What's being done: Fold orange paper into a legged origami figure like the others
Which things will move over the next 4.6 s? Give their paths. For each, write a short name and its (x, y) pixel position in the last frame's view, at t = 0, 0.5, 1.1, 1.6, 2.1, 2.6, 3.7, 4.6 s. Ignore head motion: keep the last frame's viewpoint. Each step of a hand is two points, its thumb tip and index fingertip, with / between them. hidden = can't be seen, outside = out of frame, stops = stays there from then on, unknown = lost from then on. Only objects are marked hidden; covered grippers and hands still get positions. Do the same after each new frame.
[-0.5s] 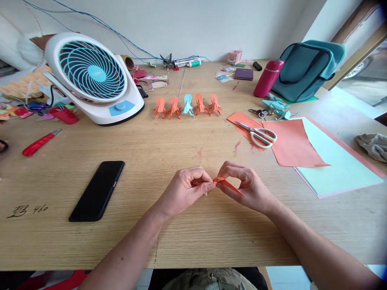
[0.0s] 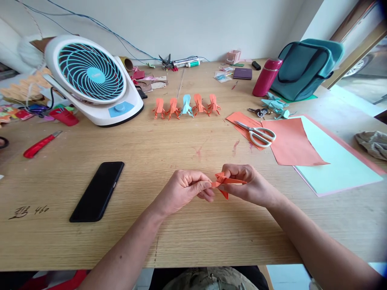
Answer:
orange origami figure being folded: (221, 182) (224, 189) (220, 182) (219, 181) (215, 179) (211, 177) stops
left hand: (215, 183)/(214, 191) (214, 196)/(197, 209) (211, 178)/(203, 188) (208, 181)/(204, 184) (216, 177)/(208, 179) (217, 179)/(212, 179) (215, 179)/(211, 182) (217, 178)/(214, 182)
right hand: (218, 186)/(226, 189) (221, 197)/(229, 194) (213, 183)/(219, 187) (215, 184)/(221, 186) (211, 186)/(213, 184) (214, 180)/(214, 181) (212, 178)/(215, 180) (214, 178)/(217, 182)

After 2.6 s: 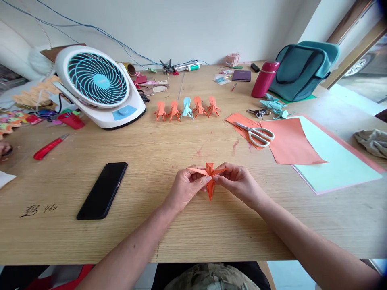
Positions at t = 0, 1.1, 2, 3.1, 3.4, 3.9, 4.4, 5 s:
orange origami figure being folded: (210, 176) (209, 175) (210, 176) (207, 176) (192, 166) (188, 164) (183, 156) (178, 139)
white-handled scissors: (255, 134) (255, 134) (255, 134) (255, 134) (255, 134) (252, 133) (229, 184) (218, 210)
left hand: (215, 177)/(212, 177) (214, 177)/(210, 180) (216, 176)/(213, 180) (210, 177)/(205, 185) (197, 165)/(195, 169) (191, 160)/(190, 163) (186, 152)/(185, 158) (180, 133)/(179, 143)
right hand: (212, 178)/(213, 179) (210, 176)/(214, 178) (213, 176)/(216, 180) (220, 171)/(223, 179) (249, 139)/(250, 145) (253, 135)/(259, 139) (223, 184)/(225, 194) (213, 218)/(220, 227)

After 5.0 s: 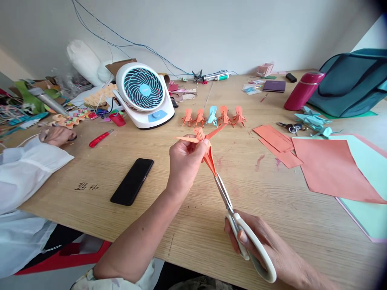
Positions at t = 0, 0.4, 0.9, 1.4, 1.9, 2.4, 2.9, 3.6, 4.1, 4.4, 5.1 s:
orange origami figure being folded: (205, 146) (206, 150) (205, 152) (205, 152) (204, 152) (205, 154) (207, 156) (209, 159) (212, 162) stops
left hand: (208, 140)/(205, 150) (211, 146)/(204, 153) (210, 147)/(205, 153) (209, 147)/(204, 155) (208, 147)/(205, 153) (208, 148)/(205, 155) (211, 152)/(207, 159) (213, 155)/(208, 163) (216, 157)/(210, 165) stops
right hand: (232, 232)/(236, 244) (237, 232)/(241, 247) (235, 231)/(238, 245) (234, 230)/(239, 246) (233, 226)/(238, 244) (234, 229)/(241, 246) (233, 226)/(243, 246) (232, 226)/(240, 242) (230, 226)/(235, 240) (232, 226)/(236, 239) (231, 222)/(238, 238)

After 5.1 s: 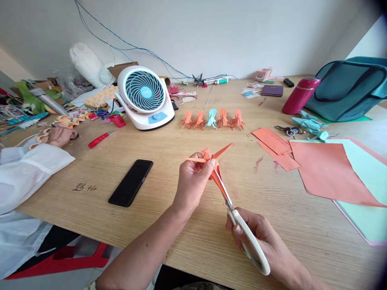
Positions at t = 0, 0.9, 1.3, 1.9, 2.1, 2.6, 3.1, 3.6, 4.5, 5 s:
orange origami figure being folded: (212, 164) (202, 161) (201, 161) (208, 166) (213, 168) (231, 183) (234, 186) (235, 187) (228, 182) (228, 183)
white-handled scissors: (236, 218) (237, 220) (259, 188) (289, 166) (285, 164) (292, 166) stops
left hand: (216, 159)/(211, 168) (206, 153)/(203, 157) (205, 154)/(202, 158) (213, 160)/(209, 166) (218, 164)/(214, 170) (239, 184)/(234, 187) (243, 186)/(233, 188) (243, 188)/(237, 189) (237, 182)/(234, 187) (237, 179)/(233, 185)
right hand: (229, 223)/(236, 240) (229, 227)/(237, 240) (260, 200)/(266, 202) (292, 171)/(295, 172) (282, 174)/(278, 173) (235, 182)/(233, 182) (237, 184)/(238, 190) (239, 185)/(241, 194) (237, 183)/(234, 186) (231, 187)/(231, 196)

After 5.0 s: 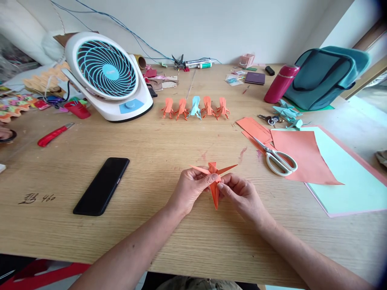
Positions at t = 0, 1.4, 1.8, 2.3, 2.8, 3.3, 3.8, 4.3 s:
orange origami figure being folded: (213, 179) (218, 187) (219, 187) (219, 186) (219, 182) (218, 181) stops
left hand: (223, 175)/(219, 180) (226, 178)/(224, 186) (228, 179)/(225, 186) (227, 184)/(220, 191) (220, 184)/(214, 192) (225, 183)/(220, 188) (226, 183)/(226, 183) (229, 186)/(229, 186)
right hand: (216, 183)/(217, 191) (226, 177)/(225, 176) (227, 176)/(225, 176) (228, 177)/(231, 173) (229, 178)/(229, 177) (226, 180)/(229, 180) (232, 182)/(230, 183) (234, 184)/(229, 185)

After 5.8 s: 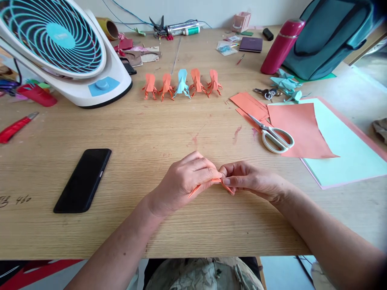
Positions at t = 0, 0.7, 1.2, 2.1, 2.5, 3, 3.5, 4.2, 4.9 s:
orange origami figure being folded: (214, 180) (215, 183) (214, 181) (212, 181) (212, 180) (212, 180) (211, 180) (198, 166) (203, 167)
left hand: (221, 180)/(225, 181) (222, 187)/(223, 189) (217, 185)/(220, 185) (218, 189)/(221, 184) (217, 186)/(220, 184) (219, 187)/(218, 185) (220, 186)/(217, 185) (216, 163)/(206, 166) (218, 163)/(209, 166)
right hand: (221, 184)/(226, 188) (222, 190)/(229, 191) (223, 190)/(229, 192) (223, 189)/(224, 188) (223, 188)/(224, 188) (224, 189)/(225, 189) (223, 189)/(225, 190) (215, 165)/(214, 160) (218, 160)/(217, 162)

